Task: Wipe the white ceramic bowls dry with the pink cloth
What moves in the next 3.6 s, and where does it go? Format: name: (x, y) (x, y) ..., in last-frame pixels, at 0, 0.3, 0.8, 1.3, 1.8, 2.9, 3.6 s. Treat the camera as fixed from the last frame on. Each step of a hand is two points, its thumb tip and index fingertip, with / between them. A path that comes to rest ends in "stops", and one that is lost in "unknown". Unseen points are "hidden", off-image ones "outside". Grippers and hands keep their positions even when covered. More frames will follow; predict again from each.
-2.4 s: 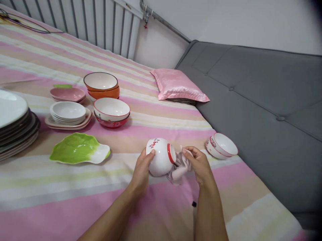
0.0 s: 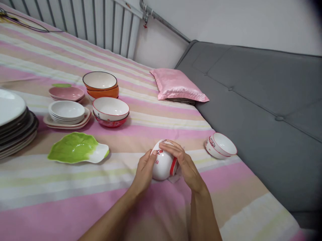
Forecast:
white ceramic bowl with red rim and pattern: (163, 161) (166, 161) (167, 160) (167, 157) (173, 155) (172, 160) (161, 152)
left hand: (157, 150)/(163, 154) (162, 156)/(169, 153) (164, 162)/(167, 153) (167, 157)/(166, 156) (174, 170)/(177, 167) (177, 169)/(175, 172) (167, 170)/(169, 167)
right hand: (179, 153)/(161, 146) (180, 147)/(168, 139) (167, 163)/(171, 138) (165, 161)/(170, 138) (179, 153)/(181, 136) (190, 142)/(171, 139) (174, 153)/(174, 148)

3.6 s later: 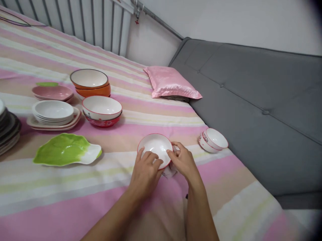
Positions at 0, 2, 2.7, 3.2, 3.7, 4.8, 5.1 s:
white ceramic bowl with red rim and pattern: (155, 150) (220, 134) (217, 134) (222, 136) stops
white ceramic bowl with red rim and pattern: (102, 108) (102, 108) (102, 108) (102, 108) (102, 108) (125, 97) (132, 94)
pink cloth: (171, 169) (171, 169) (171, 169) (166, 159) (182, 202) (222, 238) (224, 239)
left hand: (162, 167)/(163, 165) (160, 165)/(154, 154) (161, 163)/(155, 155) (151, 157)/(151, 151) (148, 159)/(148, 150) unknown
right hand: (168, 150)/(168, 145) (230, 135)/(230, 137) (211, 138)/(213, 135) (160, 162)/(160, 153) (169, 188)/(168, 176) (176, 203)/(177, 188) (177, 202)/(179, 187)

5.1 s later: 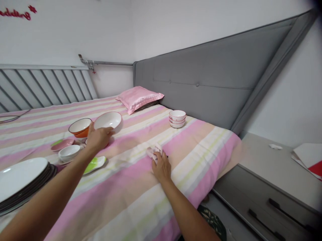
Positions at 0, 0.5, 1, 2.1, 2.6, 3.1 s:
white ceramic bowl with red rim and pattern: (108, 123) (138, 153) (139, 153) (130, 152) (132, 154) (132, 154)
pink cloth: (154, 151) (162, 152) (162, 155) (160, 154) (165, 145) (186, 135)
left hand: (113, 131)/(113, 134) (139, 166)/(141, 164) (132, 157)/(133, 164) (126, 164)/(125, 156) (126, 164)/(125, 161) (127, 164)/(125, 163)
right hand: (155, 161)/(154, 154) (162, 155)/(167, 146) (167, 155)/(176, 148) (162, 149)/(165, 144) (172, 131)/(171, 130) (204, 118)/(203, 113)

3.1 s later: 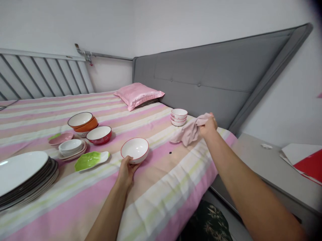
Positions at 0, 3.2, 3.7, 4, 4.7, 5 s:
white ceramic bowl with red rim and pattern: (135, 150) hidden hidden hidden (139, 152) (144, 156)
pink cloth: (189, 132) (173, 151) (174, 150) (174, 151) (174, 151) (171, 151)
right hand: (208, 116)/(206, 112) (178, 149)/(178, 145) (167, 158)/(173, 152) (174, 161)/(175, 154) (175, 155)/(175, 158) (177, 142)/(177, 145)

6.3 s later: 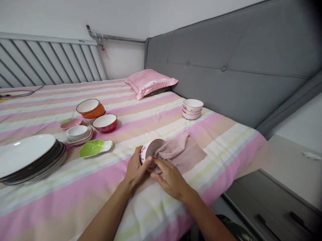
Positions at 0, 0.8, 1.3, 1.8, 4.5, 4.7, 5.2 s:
white ceramic bowl with red rim and pattern: (153, 152) (154, 152) (153, 153) (155, 150) (159, 151) (160, 152) (158, 150)
left hand: (150, 156)/(147, 147) (150, 154)/(147, 146) (149, 154)/(146, 146) (147, 152)/(147, 145) (148, 156)/(151, 144) (155, 160)/(152, 144) (156, 160)/(151, 143)
right hand: (154, 172)/(150, 161) (154, 170)/(149, 160) (150, 176)/(144, 163) (155, 169)/(154, 158) (159, 158)/(153, 157) (162, 154)/(154, 149) (161, 157)/(149, 155)

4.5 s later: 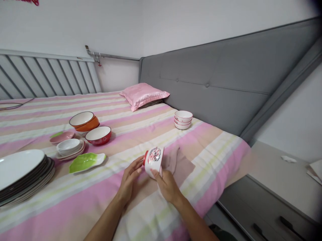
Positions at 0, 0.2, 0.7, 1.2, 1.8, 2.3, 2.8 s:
left hand: (143, 168)/(146, 155) (149, 172)/(147, 155) (150, 171)/(146, 154) (149, 170)/(145, 154) (147, 168)/(146, 156) (149, 171)/(146, 156) (151, 170)/(146, 156)
right hand: (154, 169)/(148, 169) (156, 165)/(149, 160) (156, 167)/(144, 166) (157, 182)/(146, 170) (155, 166)/(151, 162) (149, 183)/(147, 167) (149, 181)/(152, 165)

